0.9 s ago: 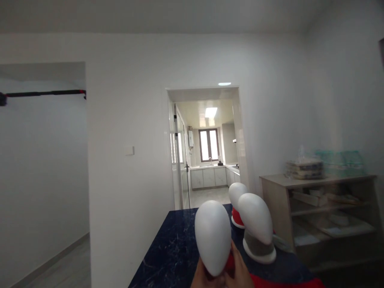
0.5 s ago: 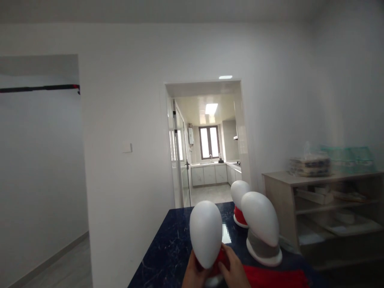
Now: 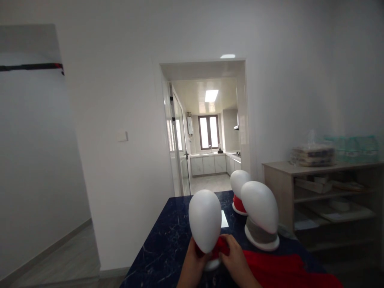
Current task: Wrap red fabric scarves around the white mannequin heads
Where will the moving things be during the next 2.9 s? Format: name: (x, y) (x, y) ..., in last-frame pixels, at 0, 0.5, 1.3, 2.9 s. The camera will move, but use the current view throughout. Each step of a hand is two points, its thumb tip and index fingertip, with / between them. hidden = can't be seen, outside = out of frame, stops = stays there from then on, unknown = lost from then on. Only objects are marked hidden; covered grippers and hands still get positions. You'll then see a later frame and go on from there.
red fabric scarf: (221, 248) (220, 249) (221, 248) (209, 271)
left hand: (212, 250)/(204, 233) (210, 248)/(201, 231) (209, 248)/(200, 231) (211, 266)/(210, 278)
right hand: (224, 256)/(218, 239) (224, 255)/(220, 245) (224, 253)/(220, 243) (214, 285)/(214, 279)

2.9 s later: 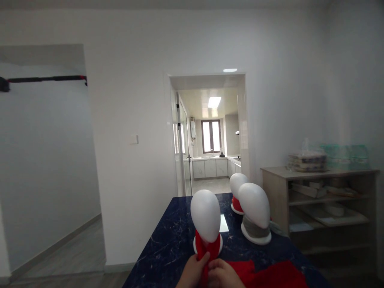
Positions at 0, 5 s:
red fabric scarf: (208, 258) (233, 242)
left hand: (210, 253)/(209, 264) (230, 266)/(223, 222)
right hand: (213, 269)/(213, 265) (231, 232)/(232, 238)

